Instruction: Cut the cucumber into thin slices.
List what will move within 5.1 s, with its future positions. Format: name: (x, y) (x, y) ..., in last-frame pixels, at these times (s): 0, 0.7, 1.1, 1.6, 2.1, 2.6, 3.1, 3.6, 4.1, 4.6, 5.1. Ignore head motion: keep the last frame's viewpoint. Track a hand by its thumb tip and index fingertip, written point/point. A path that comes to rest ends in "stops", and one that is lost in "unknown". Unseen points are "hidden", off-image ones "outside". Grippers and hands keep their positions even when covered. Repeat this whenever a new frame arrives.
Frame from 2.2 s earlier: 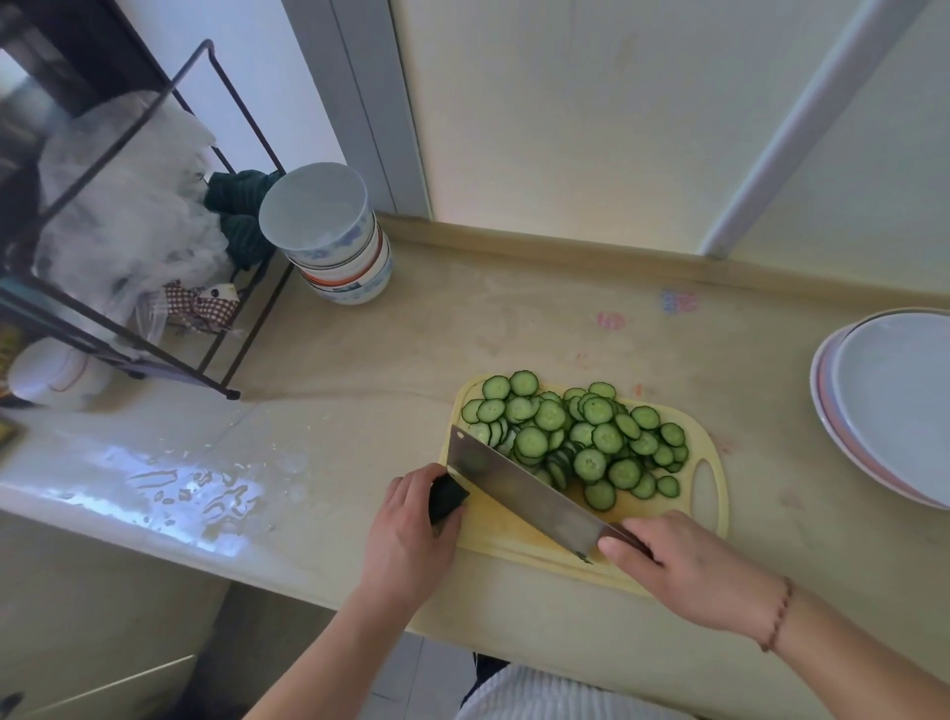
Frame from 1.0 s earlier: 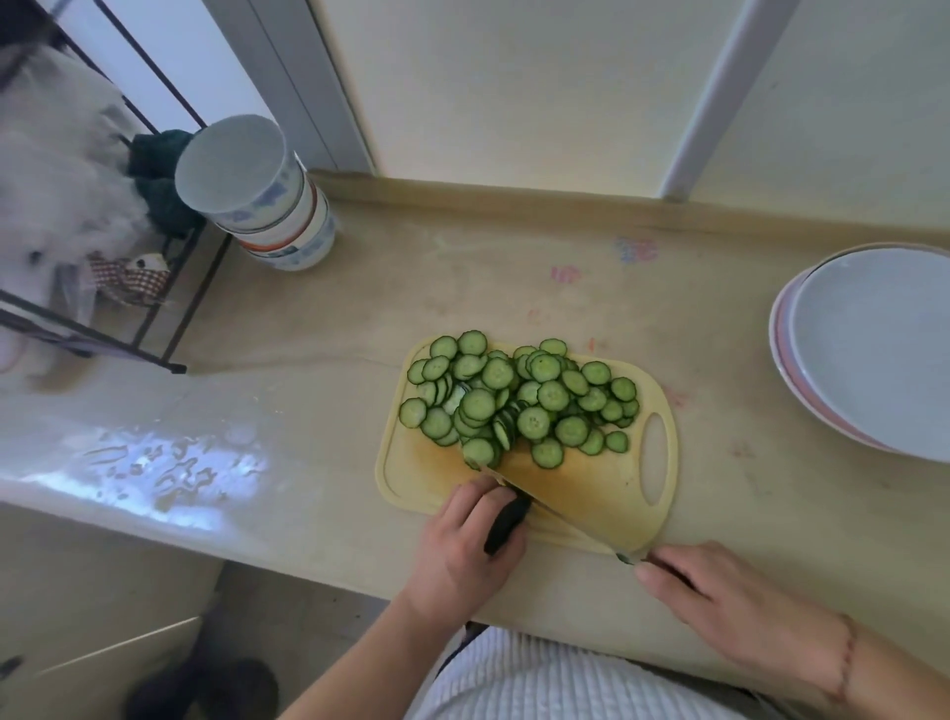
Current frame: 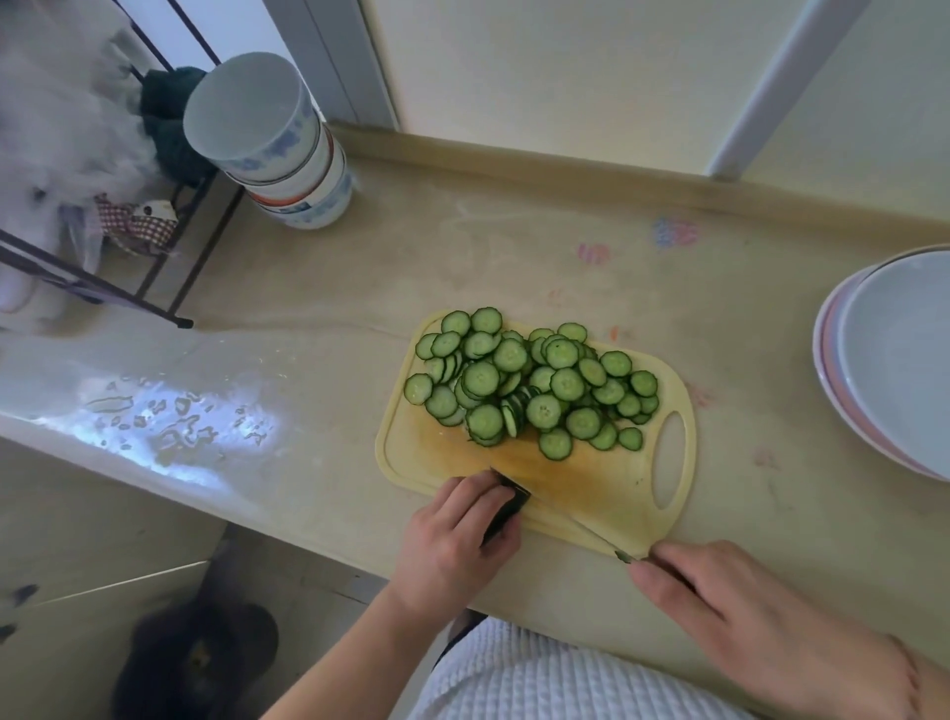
steel cleaver with brown wooden handle: (564, 517) (558, 513) (515, 470) (536, 495) (501, 471) (511, 483) (505, 479) (491, 460) (493, 469) (479, 455) (467, 447)
left hand: (510, 504)/(508, 487) (512, 502)/(509, 484) (512, 505)/(507, 481) (510, 503)/(507, 486) (513, 505)/(508, 488) (506, 507)/(505, 488) (506, 503)/(501, 486) (495, 498)/(497, 475) stops
right hand: (634, 569)/(689, 599) (624, 552)/(682, 595) (588, 515)/(638, 561) (609, 540)/(668, 584) (570, 523)/(617, 566) (582, 535)/(639, 580) (580, 535)/(635, 579) (556, 509)/(609, 554) (557, 520)/(611, 568) (542, 508)/(598, 549) (529, 490)/(573, 532)

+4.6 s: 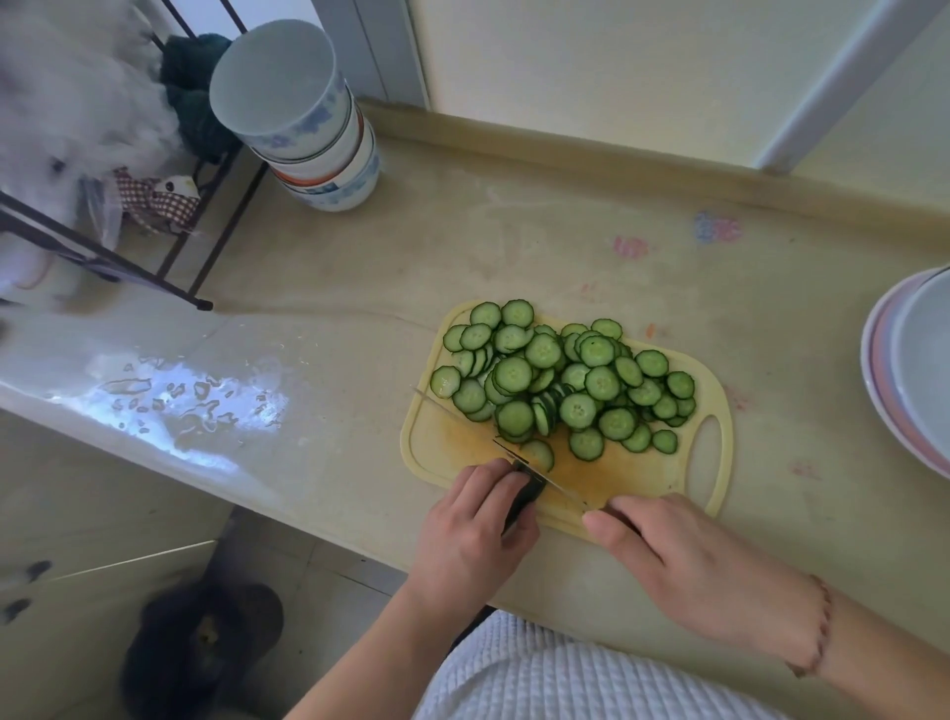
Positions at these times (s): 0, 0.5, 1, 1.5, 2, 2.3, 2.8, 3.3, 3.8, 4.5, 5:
steel cleaver with brown wooden handle: (517, 456) (502, 446) (509, 457) (492, 442) (492, 457) (496, 437) (496, 462) (486, 437) (480, 455) (474, 456) (473, 432)
left hand: (524, 496)/(520, 474) (527, 499)/(526, 477) (525, 496)/(523, 479) (524, 498)/(521, 477) (520, 494)/(517, 474) (516, 495)/(510, 478) (516, 491)/(514, 475) (512, 495)/(505, 474) (516, 496)/(513, 473) (509, 494)/(505, 476) (507, 498)/(500, 476)
right hand: (587, 515)/(639, 558) (570, 494)/(610, 537) (586, 516)/(641, 561) (559, 490)/(605, 532) (558, 508)/(608, 550) (565, 492)/(612, 538) (568, 516)/(622, 560) (560, 501)/(613, 546) (545, 508)/(595, 550) (547, 513)/(604, 553) (542, 483)/(591, 525)

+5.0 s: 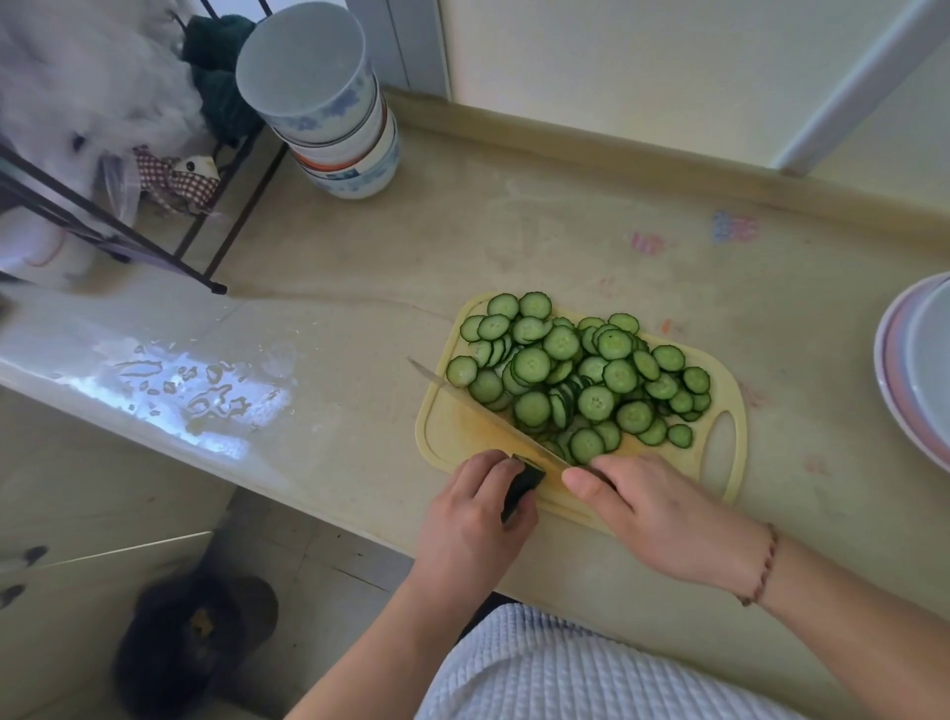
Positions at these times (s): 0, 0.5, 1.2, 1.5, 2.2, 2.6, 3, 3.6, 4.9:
steel cleaver with brown wooden handle: (496, 419) (498, 448) (499, 442) (492, 439) (493, 432) (477, 412) (481, 423) (470, 406) (465, 422)
dark green cucumber end piece: (521, 485) (519, 490) (518, 487) (518, 489) (516, 479) (512, 477) (508, 470) (507, 469) (495, 468)
left hand: (524, 487)/(516, 466) (522, 481)/(524, 464) (522, 479)/(523, 465) (524, 479)/(524, 461) (525, 475)/(516, 459) (514, 474)/(508, 458) (509, 467)/(509, 455) (510, 467)/(508, 450) (495, 467)/(498, 452)
right hand: (566, 470)/(611, 514) (575, 503)/(628, 545) (573, 499)/(628, 542) (560, 487)/(609, 530) (565, 485)/(615, 526) (545, 455)/(592, 498) (556, 473)/(612, 514) (535, 445)/(581, 487) (533, 467)/(589, 503)

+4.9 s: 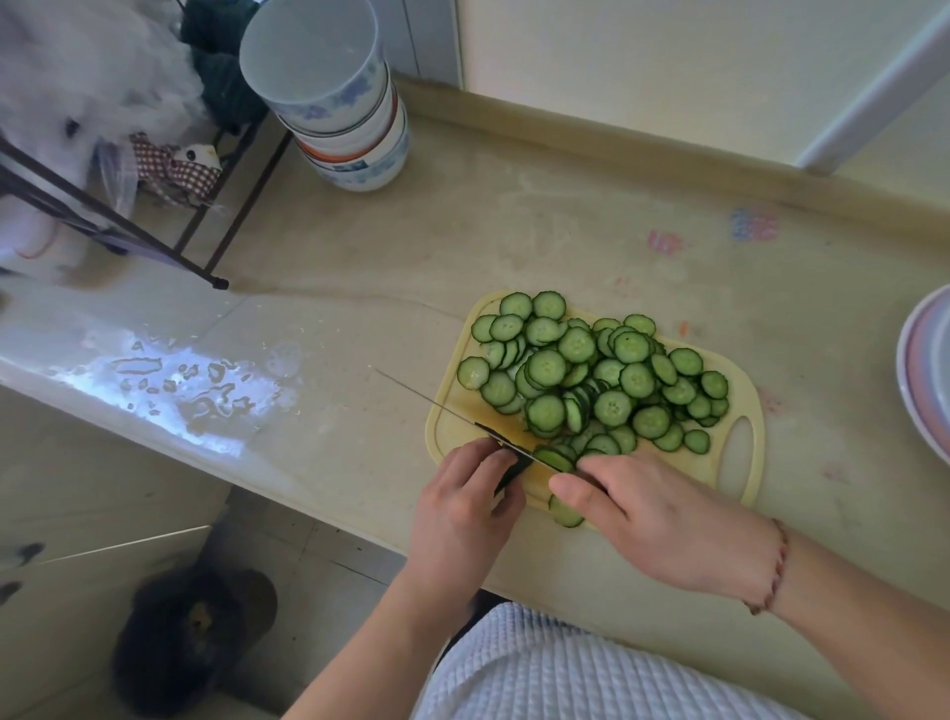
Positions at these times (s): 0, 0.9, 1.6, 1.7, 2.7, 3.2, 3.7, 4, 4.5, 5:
steel cleaver with brown wooden handle: (482, 429) (471, 425) (475, 387) (498, 392) (628, 440) (690, 470) (710, 486) (730, 503) (642, 462) (744, 543)
dark green cucumber end piece: (509, 474) (503, 473) (461, 456) (459, 455) (454, 476) (451, 490) stops
left hand: (507, 472)/(511, 456) (507, 470)/(504, 455) (459, 444)/(463, 421) (453, 438)/(452, 405) (587, 432)/(628, 395) (560, 394)/(598, 365) (590, 421)/(607, 413) (614, 387)/(623, 384) (689, 457)/(705, 442) (598, 388)/(574, 391)
right hand: (554, 478)/(610, 515) (548, 476)/(600, 515) (568, 478)/(606, 489) (580, 478)/(616, 480) (662, 506)/(686, 482) (754, 582)/(773, 551) (796, 618)/(836, 626) (803, 631)/(828, 595) (693, 583)/(745, 581) outside/(889, 715)

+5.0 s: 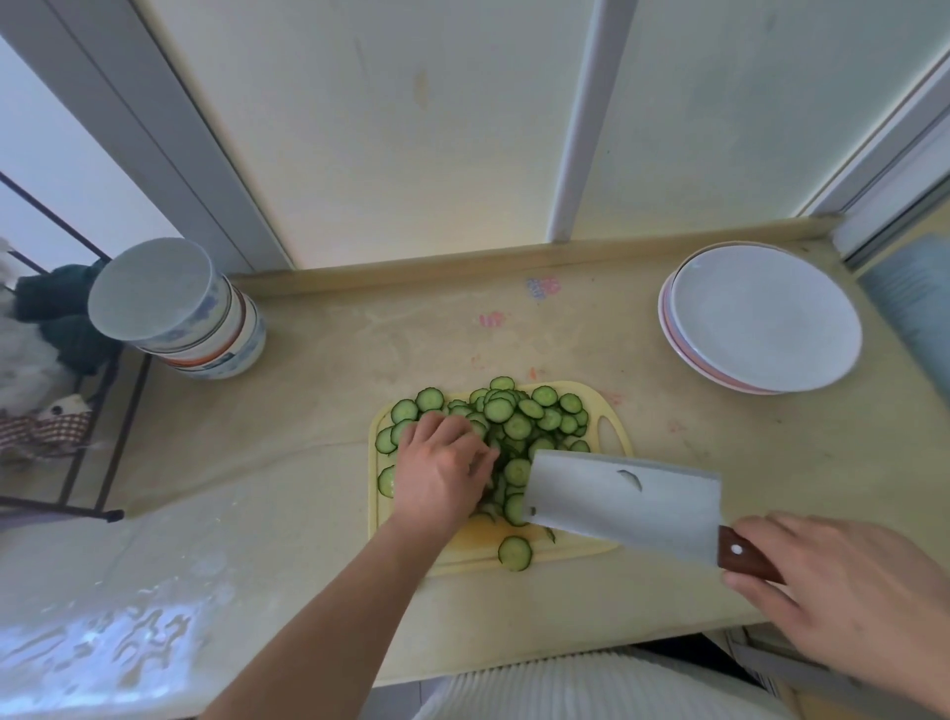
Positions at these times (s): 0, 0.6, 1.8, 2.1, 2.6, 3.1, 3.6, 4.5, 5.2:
steel cleaver with brown wooden handle: (631, 506) (641, 487) (411, 544) (410, 540) (401, 538) (390, 525) (383, 525) (370, 523) (369, 526)
dark green cucumber end piece: (396, 575) (396, 575) (382, 557) (383, 556) (382, 551) (383, 552) (380, 553) (380, 559) (381, 567)
left hand: (489, 446)/(474, 456) (516, 559)/(518, 551) (401, 545)/(399, 543) (400, 544)/(400, 541) (400, 547)/(401, 535) (403, 539)/(398, 540) (401, 539)/(393, 544) (397, 541)/(396, 548) (391, 541)/(390, 556)
right hand: (738, 594)/(759, 571) (732, 573)/(754, 555) (471, 586)/(534, 600) (465, 584)/(527, 602) (454, 580)/(517, 603) (437, 563)/(492, 588) (431, 564)/(492, 591) (420, 565)/(484, 586) (419, 564)/(481, 581)

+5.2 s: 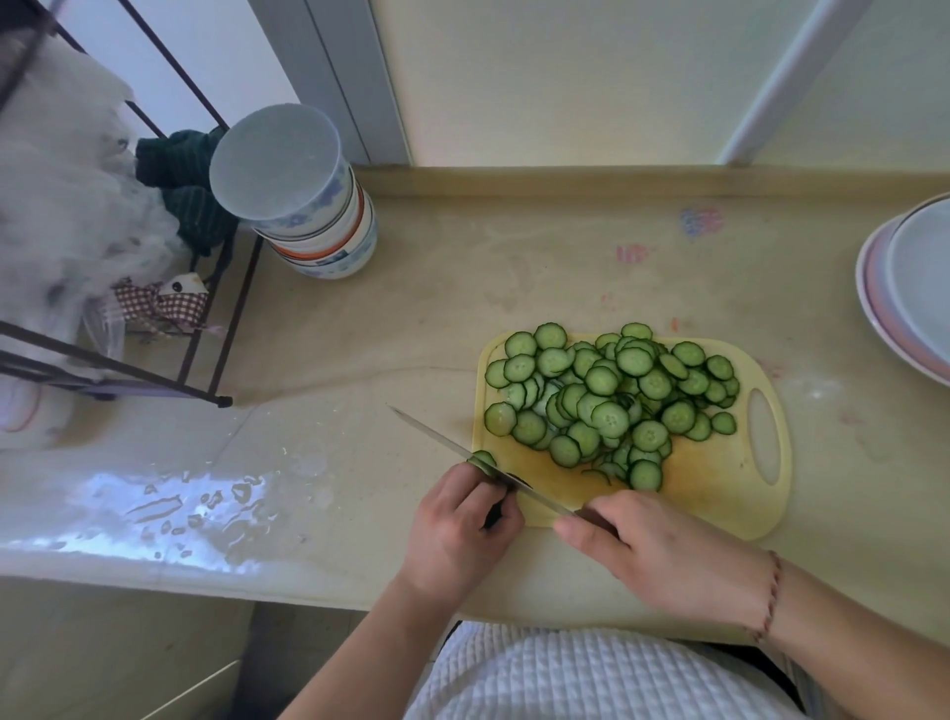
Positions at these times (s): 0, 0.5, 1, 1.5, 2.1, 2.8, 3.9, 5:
steel cleaver with brown wooden handle: (493, 468) (483, 461) (490, 444) (516, 435) (552, 475) (602, 507) (789, 399) (748, 407)
dark green cucumber end piece: (496, 511) (500, 511) (514, 510) (443, 468) (449, 442) (455, 414) stops
left hand: (498, 483)/(494, 497) (511, 487)/(503, 491) (521, 502)/(517, 497) (452, 467)/(447, 450) (512, 417)/(511, 389) (572, 430)/(568, 421) (708, 393)/(670, 339) (882, 472)/(889, 463)
right hand: (552, 523)/(615, 554) (539, 511)/(596, 541) (554, 497)/(596, 536) (582, 503)/(631, 528) (611, 531)/(627, 496) (707, 576)/(739, 562) (856, 467)/(853, 515) (884, 505)/(912, 485)

